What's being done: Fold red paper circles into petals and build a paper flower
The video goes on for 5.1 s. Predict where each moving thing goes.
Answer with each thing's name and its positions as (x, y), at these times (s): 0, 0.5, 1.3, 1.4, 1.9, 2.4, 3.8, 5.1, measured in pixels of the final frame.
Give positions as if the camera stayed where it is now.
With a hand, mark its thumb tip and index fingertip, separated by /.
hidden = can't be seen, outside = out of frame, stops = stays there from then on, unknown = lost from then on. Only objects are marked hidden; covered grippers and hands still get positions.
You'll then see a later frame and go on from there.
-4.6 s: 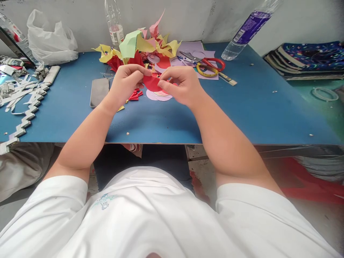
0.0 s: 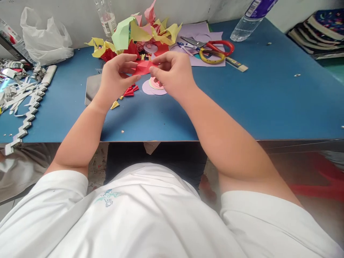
left hand: (146, 80)/(137, 60) (144, 83)/(138, 67) (142, 70)/(136, 69) (141, 69)/(134, 68) (142, 68)/(134, 67) (138, 67)/(133, 61) (134, 70)/(133, 64) (133, 60)/(127, 63)
right hand: (137, 70)/(150, 67) (134, 78)/(146, 71) (136, 80)/(144, 65) (137, 83)/(145, 65) (137, 76)/(143, 62) (146, 69)/(158, 61) (140, 77)/(149, 62) (128, 71)/(139, 62)

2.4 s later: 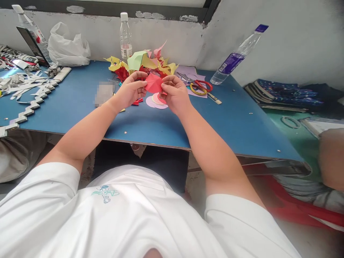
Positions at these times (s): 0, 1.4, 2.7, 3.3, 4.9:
folded red paper petal: (154, 83) (151, 84) (147, 82) (148, 83) (147, 89)
left hand: (149, 83)/(145, 78) (146, 84)/(145, 80) (145, 77)/(140, 78) (143, 80)/(142, 76) (147, 92)/(142, 93)
right hand: (157, 85)/(164, 82) (152, 89)/(157, 81) (140, 84)/(148, 80) (135, 87)/(145, 84) (141, 90)/(150, 94)

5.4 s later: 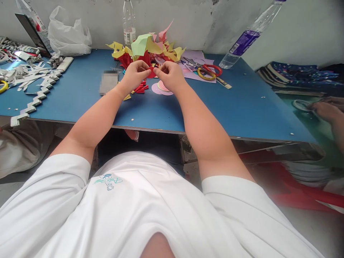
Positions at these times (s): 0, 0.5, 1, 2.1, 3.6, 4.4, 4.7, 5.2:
left hand: (151, 72)/(147, 73) (152, 73)/(149, 73) (153, 72)/(149, 76) (152, 67)/(148, 67) (152, 73)/(148, 70) (158, 75)/(149, 75) (157, 76)/(150, 75) (154, 72)/(149, 69)
right hand: (153, 73)/(161, 75) (144, 72)/(154, 73) (144, 76)/(154, 65) (142, 72)/(150, 63) (142, 71)/(152, 63) (142, 70)/(156, 74) (150, 72)/(157, 74) (152, 56)/(157, 74)

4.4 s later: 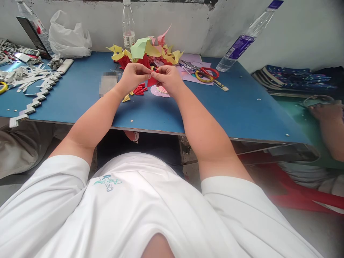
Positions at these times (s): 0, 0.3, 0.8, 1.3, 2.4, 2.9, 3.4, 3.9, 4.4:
folded red paper petal: (153, 80) (153, 80) (151, 74) (150, 69) (151, 73) stops
left hand: (157, 77)/(149, 77) (156, 78)/(149, 77) (154, 74)/(148, 71) (153, 71)/(144, 63) (154, 73)/(145, 69) (156, 73)/(146, 68) (156, 73)/(147, 70) (152, 71)/(146, 70) (150, 70)/(148, 74)
right hand: (142, 72)/(155, 76) (149, 74)/(156, 76) (151, 59)/(156, 76) (142, 73)/(156, 75) (148, 69)/(154, 72) (141, 74)/(160, 68) (145, 75)/(157, 64) (148, 73)/(156, 71) (141, 75)/(154, 70)

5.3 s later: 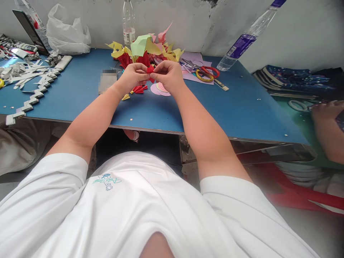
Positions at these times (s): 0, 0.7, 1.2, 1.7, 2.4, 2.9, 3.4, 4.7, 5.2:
folded red paper petal: (150, 72) (151, 72) (152, 69) (154, 67) (143, 58) (151, 70) (149, 74) (143, 65) (143, 64)
left hand: (152, 73)/(146, 72) (154, 72)/(147, 69) (154, 72)/(145, 73) (154, 70)/(149, 72) (147, 60)/(139, 65) (156, 74)/(147, 71) (153, 79)/(149, 77) (142, 74)/(142, 67) (138, 71)/(138, 67)
right hand: (146, 75)/(155, 73) (146, 72)/(158, 66) (143, 78)/(156, 66) (142, 75)/(155, 67) (158, 69)/(163, 65) unknown

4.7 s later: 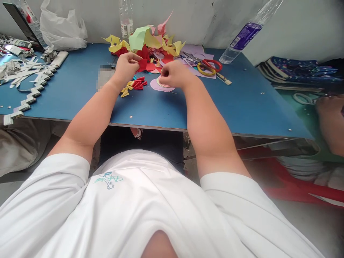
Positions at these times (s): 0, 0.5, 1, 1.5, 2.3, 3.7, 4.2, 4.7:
folded red paper petal: (142, 59) (141, 59) (142, 62) (144, 64) (144, 64) (149, 66) stops
left hand: (141, 69)/(141, 61) (137, 66)/(136, 62) (137, 66)/(136, 65) (137, 69)/(141, 63) (140, 64)/(147, 60) (153, 75)/(144, 66) (151, 74)/(142, 67) (151, 75)/(142, 69)
right hand: (157, 81)/(160, 82) (160, 92)/(162, 92) (161, 95)/(160, 93) (148, 64)/(159, 65) (159, 56)/(167, 54) (146, 61)/(162, 60) (146, 61)/(163, 61) (147, 66)/(160, 63)

